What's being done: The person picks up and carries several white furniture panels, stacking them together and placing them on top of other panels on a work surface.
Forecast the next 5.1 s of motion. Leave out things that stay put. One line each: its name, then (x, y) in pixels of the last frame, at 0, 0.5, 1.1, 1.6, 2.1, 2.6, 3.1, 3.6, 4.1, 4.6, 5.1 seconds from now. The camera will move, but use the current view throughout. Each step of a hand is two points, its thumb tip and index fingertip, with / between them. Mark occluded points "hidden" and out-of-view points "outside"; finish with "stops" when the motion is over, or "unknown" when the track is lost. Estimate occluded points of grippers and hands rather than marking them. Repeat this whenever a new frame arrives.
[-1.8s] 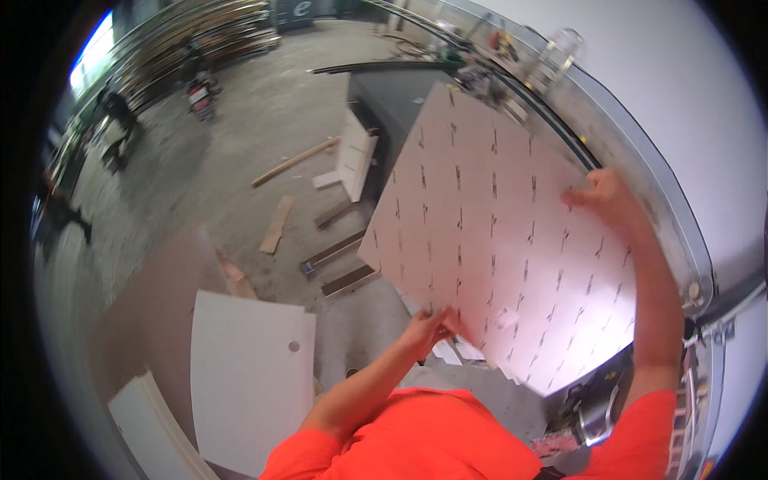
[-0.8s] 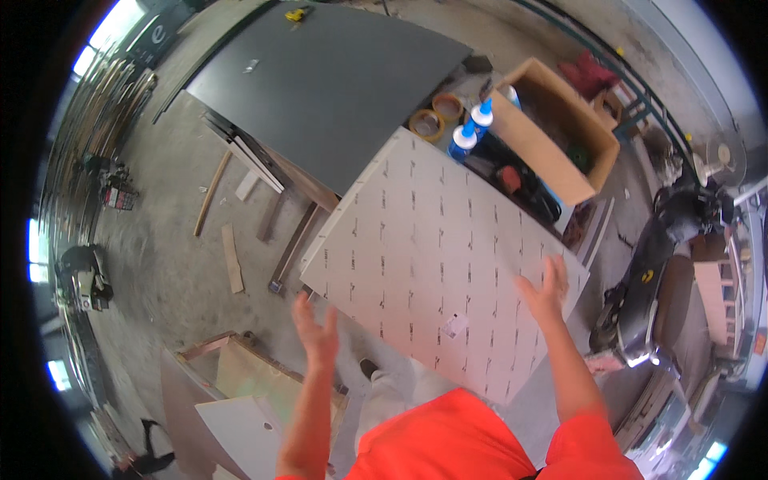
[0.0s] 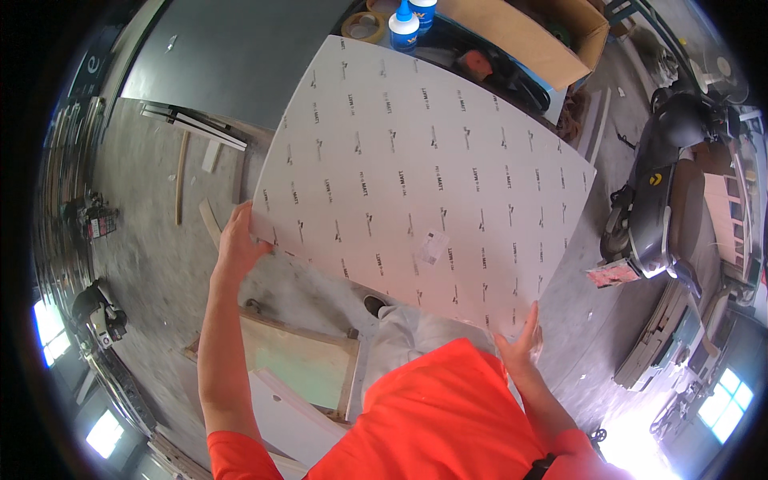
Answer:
white panel with printed film: (420, 186) (420, 178) (417, 181) (414, 175) (418, 169) (402, 180) (445, 102) stops
white panel with printed film: hidden hidden hidden hidden hidden hidden (308, 467) (308, 467) (308, 467) (308, 467) (293, 472)
pair of white panels with printed backs: (310, 478) (310, 478) (310, 478) (310, 478) (310, 478) (310, 478) (310, 478) (310, 478) (310, 478) (314, 478) outside
left hand: (268, 244)/(256, 206) (267, 234)/(257, 204) (268, 226)/(264, 204) (267, 212)/(264, 206) (287, 228)/(286, 230) (404, 258)/(405, 264) (379, 399)/(380, 389) (441, 468)/(441, 465) outside outside outside/(337, 478)
right hand: (496, 335)/(535, 303) (497, 326)/(534, 299) (526, 282)/(530, 271) (527, 265)/(531, 255) (524, 201)/(565, 171) (454, 87)/(470, 75) (353, 321)/(334, 295) (371, 439)/(369, 431) (380, 457)/(386, 453) (361, 460)/(366, 454) outside

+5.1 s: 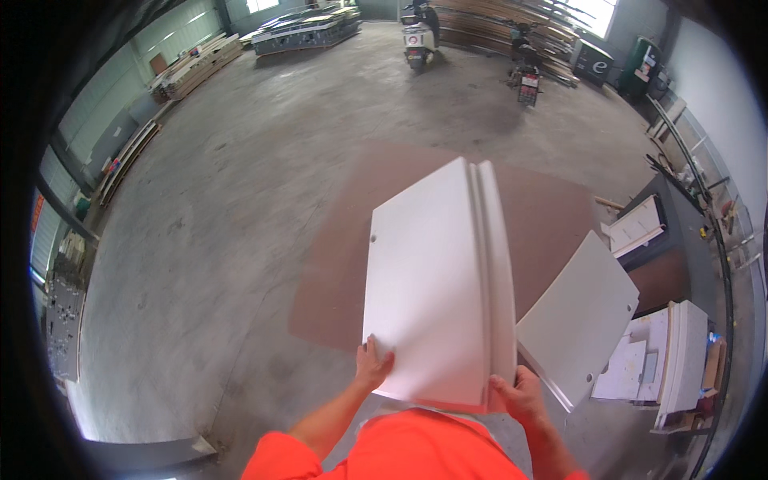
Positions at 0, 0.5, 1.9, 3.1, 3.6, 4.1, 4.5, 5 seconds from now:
white panel with printed film: (502, 288) (367, 268) (476, 320) hidden (683, 402) (683, 367) (691, 357) (683, 357)
pair of white panels with printed backs: (422, 288) (339, 271) (359, 293) (428, 273) stops
left hand: (394, 355)/(367, 337) (323, 352)/(350, 343) (326, 343)/(323, 335) (707, 398)/(709, 382) (696, 411)/(700, 411) (707, 360)/(711, 361) (694, 344)/(698, 346) (669, 357)/(667, 358)
right hand: (488, 381)/(497, 380) (329, 391)/(351, 331) (495, 402)/(491, 380) unknown

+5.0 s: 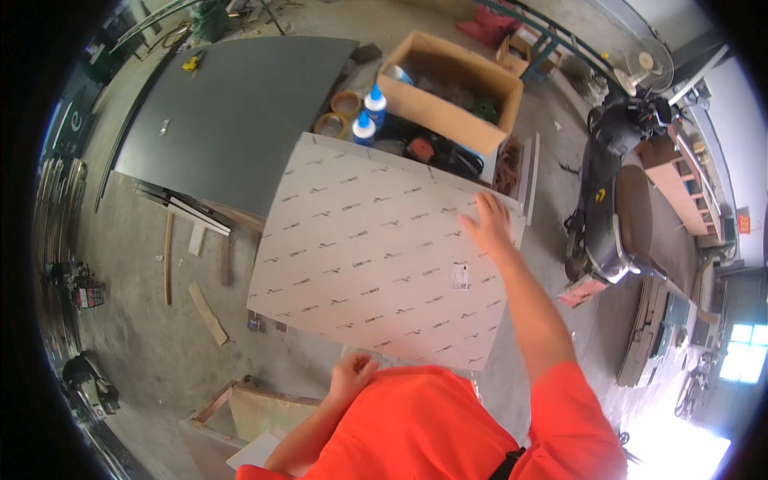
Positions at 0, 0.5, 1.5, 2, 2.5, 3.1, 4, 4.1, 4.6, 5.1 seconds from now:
white panel with printed film: (384, 258) (394, 256) (382, 249) (369, 250) (379, 256) (371, 255) (355, 253) (350, 256) (361, 250) (394, 267)
left hand: (371, 359)/(372, 348) (367, 331)/(377, 325) (362, 334)/(366, 336) (371, 320)/(357, 320) (385, 320)/(364, 318) (322, 301)/(321, 306) (266, 303)/(269, 290) (268, 303)/(271, 290) (274, 299)/(270, 292) (306, 364)/(306, 361)
right hand: (465, 219)/(478, 195) (448, 194)/(458, 177) (448, 191)/(456, 181) (430, 178)/(434, 177) (409, 160)/(410, 164) (401, 158)/(412, 162) (395, 150)/(411, 158) (388, 153)/(403, 161) (471, 196)/(500, 178) (525, 248)/(515, 253)

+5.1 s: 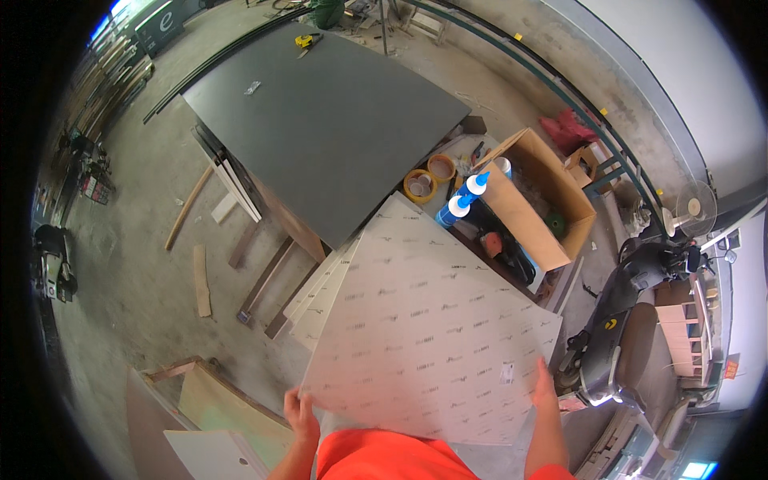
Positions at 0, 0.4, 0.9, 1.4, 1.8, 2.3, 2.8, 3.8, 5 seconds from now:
white panel with printed film: (426, 336) (431, 357) (455, 343) (469, 350) (509, 369) (540, 378) (519, 372) (523, 377) (542, 377)
left hand: (304, 392)/(304, 388) (313, 345)/(334, 354) (287, 308)/(297, 297) (292, 272)/(317, 272) (289, 307)/(293, 267) (370, 345)/(358, 278) (383, 360)/(396, 329) (406, 363)/(408, 304) (397, 355)/(403, 299)
right hand: (542, 357)/(528, 357) (555, 336)/(535, 336) (608, 390)/(600, 371) (604, 375)/(598, 356) (637, 384)/(623, 355) (645, 397)/(648, 368) (556, 396)/(608, 362) (556, 400)/(601, 377) (549, 400)/(606, 377)

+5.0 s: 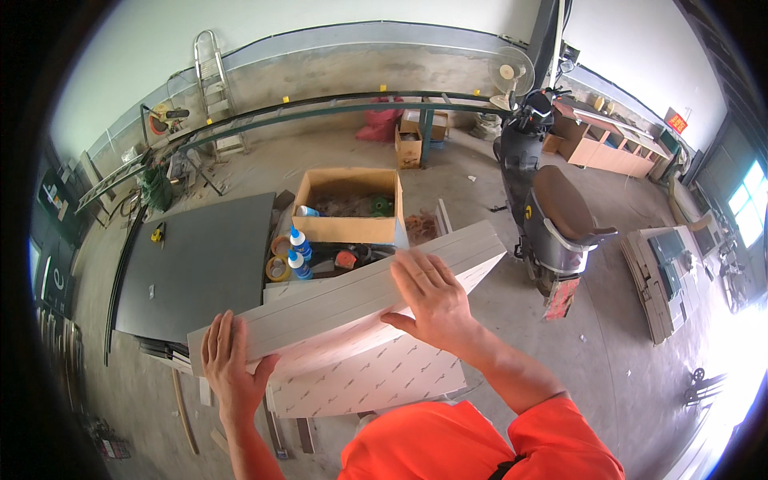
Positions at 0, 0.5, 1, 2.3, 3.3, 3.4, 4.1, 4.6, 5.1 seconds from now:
white panel with printed film: (354, 306) (341, 312) (295, 326) (300, 324) (339, 296) (335, 285) (330, 278) (336, 286) (361, 308)
left hand: (270, 356)/(238, 322) (263, 359)/(248, 346) (225, 370)/(206, 359) (182, 367)/(195, 330) (196, 344)/(211, 326) (196, 341)/(211, 324) (199, 336)/(217, 317) (200, 340)/(215, 320) (211, 369)/(222, 353)
right hand: (389, 315)/(398, 266) (392, 315)/(401, 268) (399, 312)/(406, 268) (394, 307)/(401, 264) (431, 372)/(453, 359) (431, 372)/(453, 359) (431, 370)/(453, 358) (439, 355)/(456, 348) (471, 272)/(458, 265)

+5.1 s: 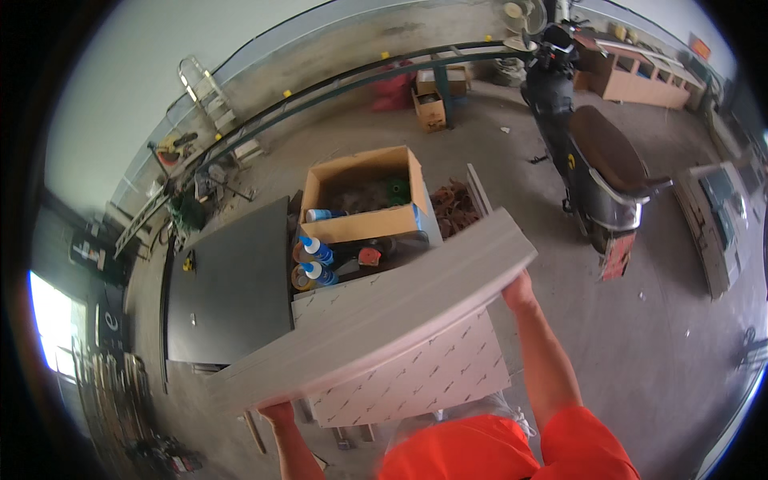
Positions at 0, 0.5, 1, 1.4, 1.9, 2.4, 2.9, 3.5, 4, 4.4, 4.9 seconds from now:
white panel with printed film: (384, 318) (383, 325) (395, 349) (382, 339) (360, 363) stops
left hand: (251, 392)/(259, 375) (255, 392)/(267, 376) (290, 367)/(314, 367) (296, 365)/(306, 368) (318, 411)/(305, 402) (401, 475)/(389, 470) outside outside outside outside unknown
right hand: (509, 256)/(494, 248) (545, 260)/(528, 256) (524, 283)/(512, 301) (504, 278)/(501, 294) (559, 217)/(570, 179) (425, 408)/(384, 372) outside outside outside outside outside

